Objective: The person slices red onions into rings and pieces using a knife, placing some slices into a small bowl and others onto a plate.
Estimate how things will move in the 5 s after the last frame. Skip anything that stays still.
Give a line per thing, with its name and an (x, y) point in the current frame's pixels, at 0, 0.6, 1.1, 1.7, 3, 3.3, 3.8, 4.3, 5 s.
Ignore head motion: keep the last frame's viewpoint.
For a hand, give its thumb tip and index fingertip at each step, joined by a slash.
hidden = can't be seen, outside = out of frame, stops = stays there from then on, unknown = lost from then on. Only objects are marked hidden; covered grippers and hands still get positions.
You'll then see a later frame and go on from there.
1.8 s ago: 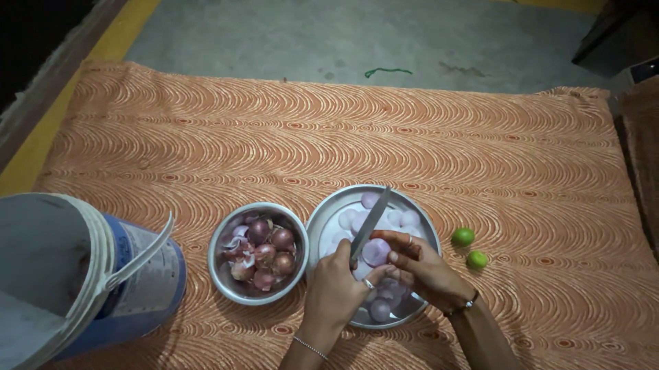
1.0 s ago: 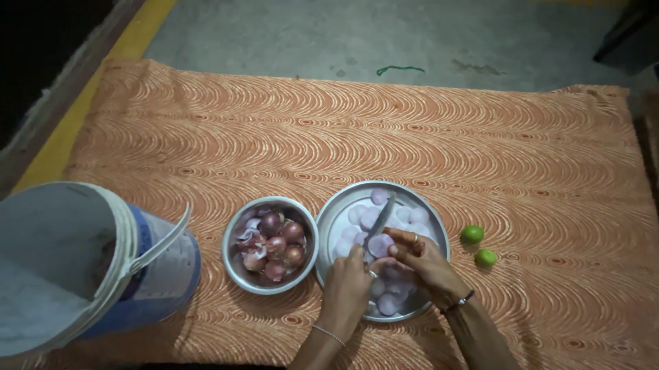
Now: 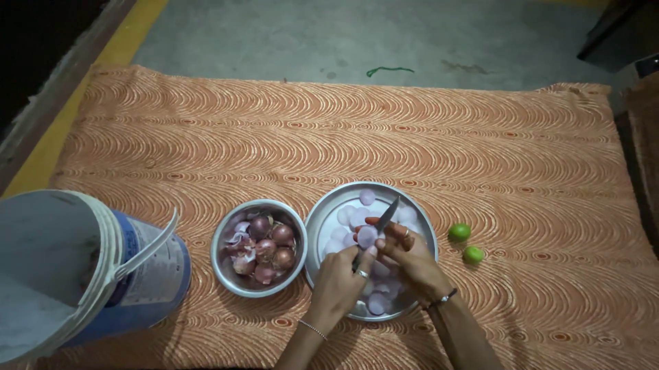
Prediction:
kitchen knife: (381, 225) (389, 229) (384, 227) (376, 230) (379, 222) (380, 227) (370, 220) (365, 222) (373, 222)
peeled red onion: (371, 238) (379, 240) (385, 256) (378, 258) (369, 236) (368, 240) (381, 241) (372, 250) (370, 239)
left hand: (374, 248)/(362, 267) (375, 252)/(384, 270) (404, 274)/(372, 253) (399, 274)/(358, 257) (372, 244)/(365, 267) (371, 250)/(367, 267) (386, 261)/(360, 256) (389, 265)/(349, 253) (369, 263)/(358, 262)
right hand: (377, 242)/(370, 221) (387, 245)/(385, 220) (398, 257)/(385, 241) (388, 259)/(376, 245) (379, 238)/(370, 225) (377, 243)/(374, 225) (393, 243)/(380, 228) (387, 248)/(372, 236) (382, 242)/(378, 230)

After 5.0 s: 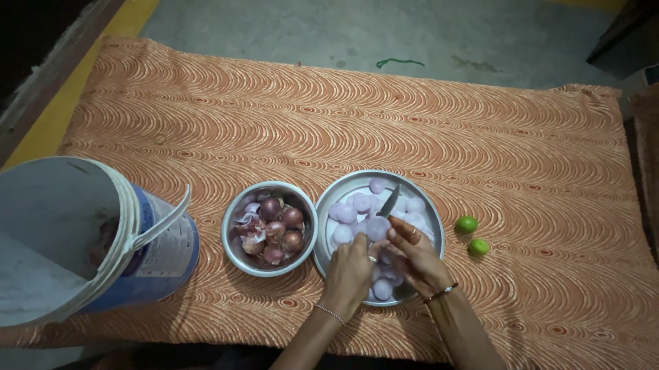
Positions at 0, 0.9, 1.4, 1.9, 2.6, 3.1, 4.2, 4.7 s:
kitchen knife: (384, 212) (386, 218) (371, 216) (373, 216) (385, 211) (390, 213) (371, 217) (374, 213)
peeled red onion: (378, 229) (372, 230) (383, 232) (375, 243) (375, 224) (381, 228) (386, 222) (377, 240)
left hand: (378, 253)/(367, 251) (376, 239)/(372, 261) (388, 251)/(360, 249) (394, 258)/(355, 240) (373, 240)/(359, 242) (385, 239)/(373, 258) (356, 224)/(363, 258) (390, 257)/(357, 239)
right hand: (391, 232)/(386, 220) (379, 232)/(377, 214) (397, 234)/(383, 221) (391, 241)/(378, 238) (388, 231)/(381, 222) (386, 230)/(374, 214) (394, 224)/(382, 208) (389, 241)/(380, 233)

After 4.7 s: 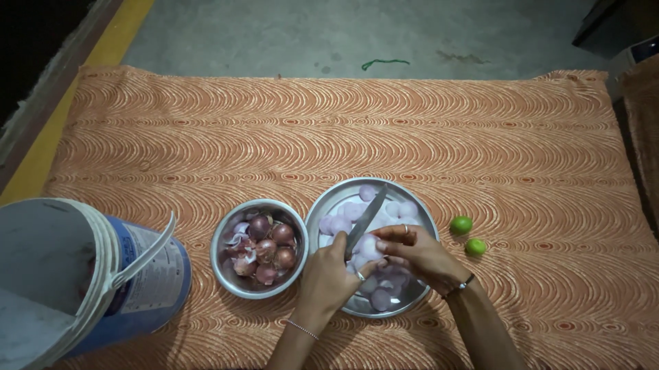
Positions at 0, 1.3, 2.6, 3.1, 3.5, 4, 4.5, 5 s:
kitchen knife: (364, 220) (373, 225) (353, 225) (280, 214) (281, 208) (283, 200) (220, 208) (245, 207)
peeled red onion: (371, 246) (363, 249) (375, 230) (345, 241) (214, 217) hidden hidden hidden
left hand: (384, 264)/(349, 248) (378, 261)/(348, 255) (336, 227)/(354, 263) (308, 226)/(301, 218) (348, 223)/(345, 208) (293, 220)/(282, 204) (233, 235)/(226, 216) (248, 231)/(255, 231)
right hand: (382, 246)/(374, 238) (367, 247)/(368, 244) (388, 232)/(379, 222) (355, 248)/(353, 232) (228, 225)/(215, 195) (381, 228)/(375, 215) (299, 244)/(283, 223) (288, 239)/(283, 218)

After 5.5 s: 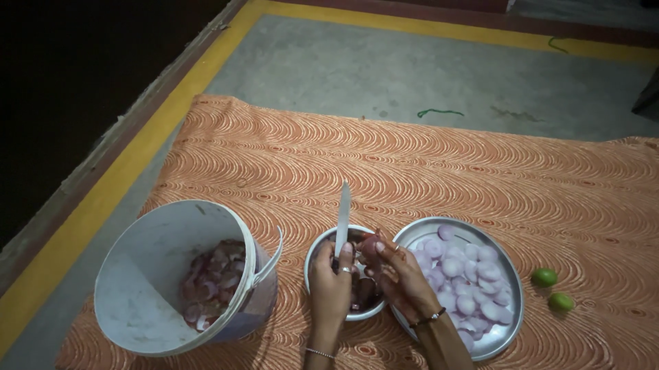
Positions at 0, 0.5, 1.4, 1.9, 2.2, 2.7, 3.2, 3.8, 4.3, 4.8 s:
kitchen knife: (342, 223) (345, 224) (335, 221) (347, 221) (349, 221) (338, 221) (325, 231) (364, 227) stops
small red onion: (372, 248) (367, 250) (370, 248) (363, 248) (357, 250) (371, 239) (375, 243) (371, 250) stops
left hand: (349, 245)/(352, 251) (353, 248)/(352, 250) (353, 247)/(354, 247) (367, 253)/(356, 240) (360, 257)/(351, 247) (352, 254)/(350, 255) (324, 250)/(318, 246) (387, 261)/(358, 251) (390, 263)/(354, 245) (385, 257)/(359, 247)
right hand: (379, 245)/(364, 238) (371, 249)/(360, 246) (381, 243)/(362, 242) (378, 245)/(364, 239) (370, 251)/(356, 242) (379, 244)/(377, 230) (384, 242)/(374, 225) (382, 243)/(365, 246) (385, 245)/(366, 240) (385, 243)/(368, 236)

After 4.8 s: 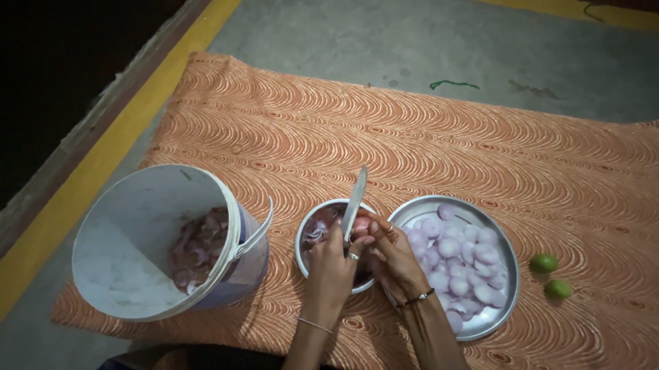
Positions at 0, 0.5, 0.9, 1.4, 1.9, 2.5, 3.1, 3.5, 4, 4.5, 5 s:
kitchen knife: (352, 207) (363, 202) (364, 204) (400, 232) (358, 205) (367, 211) (369, 212) (383, 228) (371, 220) (360, 212) (363, 218)
small red onion: (360, 227) (362, 222) (363, 224) (372, 212) (371, 215) (363, 230) (362, 232) (362, 226) (371, 214) (373, 221) (356, 236)
left hand: (371, 237)/(347, 225) (363, 225)/(366, 228) (361, 226)/(365, 224) (389, 255)/(370, 257) (370, 239)/(343, 234) (373, 243)/(344, 233) (372, 242)/(343, 239) (371, 245)/(352, 230) (369, 244)/(350, 246) (366, 251)/(338, 247) (366, 250)/(337, 243)
right hand: (374, 223)/(357, 214) (374, 221)/(367, 207) (376, 225)/(363, 215) (386, 212)/(377, 197) (390, 215)/(375, 199) (377, 218)/(362, 218) (375, 220)/(362, 218) (378, 222)/(361, 220) (391, 212)/(375, 202) (388, 212)/(367, 206) (364, 223)/(344, 218)

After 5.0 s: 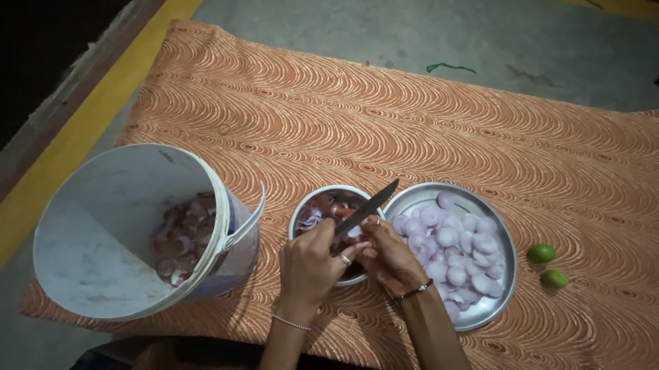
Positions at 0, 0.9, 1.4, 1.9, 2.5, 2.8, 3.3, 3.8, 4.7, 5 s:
kitchen knife: (362, 213) (363, 207) (364, 213) (370, 217) (361, 209) (361, 213) (377, 229) (353, 202) (366, 222) (369, 216)
small red onion: (354, 231) (375, 209) (357, 229) (356, 217) (358, 222) (352, 232) (363, 215) (366, 213) (353, 229) (353, 220)
left hand: (364, 247)/(334, 239) (354, 230)/(339, 237) (371, 248)/(339, 235) (360, 237)/(336, 247) (362, 247)/(333, 239) (363, 248)/(335, 235) (364, 248)/(342, 254) (364, 249)/(331, 226) (365, 253)/(334, 248) (362, 240)/(334, 242)
right hand: (363, 218)/(341, 213) (392, 204)/(369, 199) (368, 219)/(356, 221) (369, 213)/(354, 214) (367, 211)/(347, 212) (359, 222)/(343, 220) (376, 207)/(351, 209) (384, 202)/(361, 205) (365, 216)/(347, 220) (369, 214)/(353, 214)

